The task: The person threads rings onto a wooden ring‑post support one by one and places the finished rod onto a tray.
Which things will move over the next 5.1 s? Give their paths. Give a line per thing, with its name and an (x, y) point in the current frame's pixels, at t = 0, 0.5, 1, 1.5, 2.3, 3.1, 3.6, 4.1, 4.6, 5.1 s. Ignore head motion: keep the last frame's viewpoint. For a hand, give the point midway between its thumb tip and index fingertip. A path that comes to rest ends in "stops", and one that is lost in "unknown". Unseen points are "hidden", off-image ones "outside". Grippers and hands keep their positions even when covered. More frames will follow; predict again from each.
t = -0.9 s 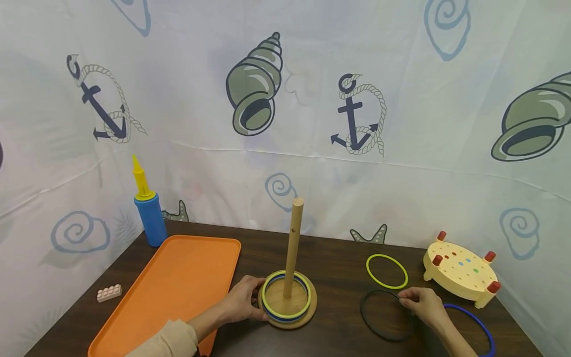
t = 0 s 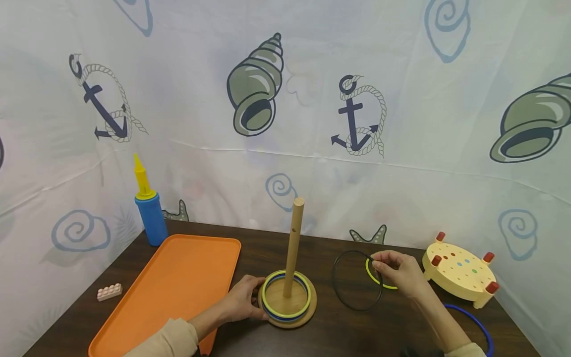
black ring: (358, 280) (332, 242) (308, 225) (300, 222) (294, 249) (285, 283) (286, 291) stops
right hand: (364, 261) (344, 224) (321, 207) (312, 206) (304, 232) (292, 263) (291, 269) stops

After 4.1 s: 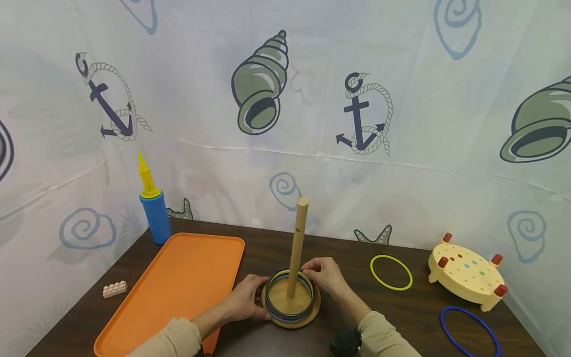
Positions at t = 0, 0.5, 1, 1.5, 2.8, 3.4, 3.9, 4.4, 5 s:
yellow ring: (392, 273) (392, 273) (392, 273) (392, 273) (391, 272) (392, 272) (391, 273) (386, 271) (377, 270)
right hand: (295, 272) (295, 273) (296, 273) (311, 268) (392, 255) (395, 259) (397, 263) (395, 263) (385, 261)

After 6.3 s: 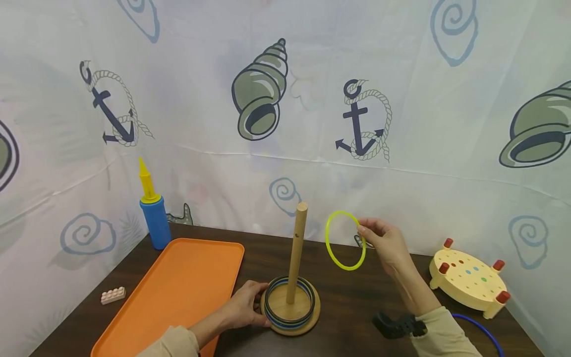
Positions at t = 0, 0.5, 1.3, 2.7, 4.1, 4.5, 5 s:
yellow ring: (345, 240) (325, 227) (302, 234) (290, 294) stops
right hand: (349, 225) (330, 208) (308, 216) (293, 271) (292, 275) (295, 272) (328, 274)

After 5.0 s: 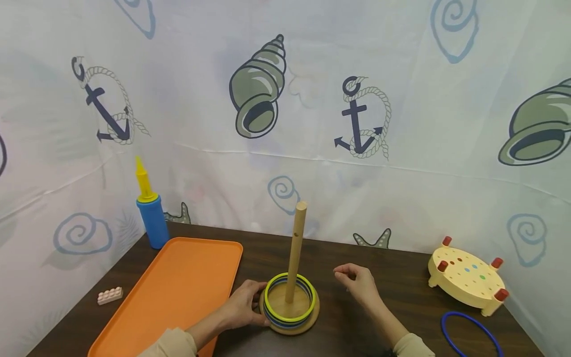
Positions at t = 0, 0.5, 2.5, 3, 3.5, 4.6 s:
blue ring: (472, 339) (472, 339) hidden hidden (459, 342) (369, 250)
right hand: (327, 273) (385, 288) unknown

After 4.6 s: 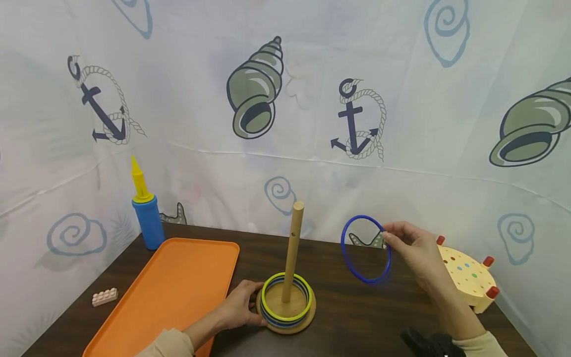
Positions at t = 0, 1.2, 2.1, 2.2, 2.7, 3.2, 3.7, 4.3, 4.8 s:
blue ring: (366, 249) (297, 237) (288, 286) (288, 288) (286, 291) stops
right hand: (374, 232) (306, 220) (294, 265) (294, 267) (291, 270) (292, 272) (291, 274) (292, 274) (292, 269)

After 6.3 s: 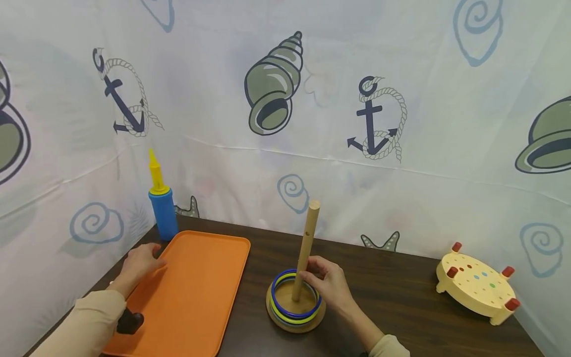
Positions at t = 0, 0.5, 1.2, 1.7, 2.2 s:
black ring: (295, 298) (295, 298) (322, 282) (324, 279) hidden
yellow ring: (295, 297) (295, 297) (323, 279) (325, 276) hidden
blue ring: (296, 294) (296, 294) (324, 275) (326, 272) hidden
wooden ring post with round base: (302, 267) (302, 267) (331, 248) (334, 245) hidden
orange tray: (187, 292) (190, 291) (232, 297) (290, 298) hidden
left hand: (155, 255) (152, 261) (188, 269) (246, 268) unknown
right hand: (292, 268) (292, 267) (321, 250) (324, 246) unknown

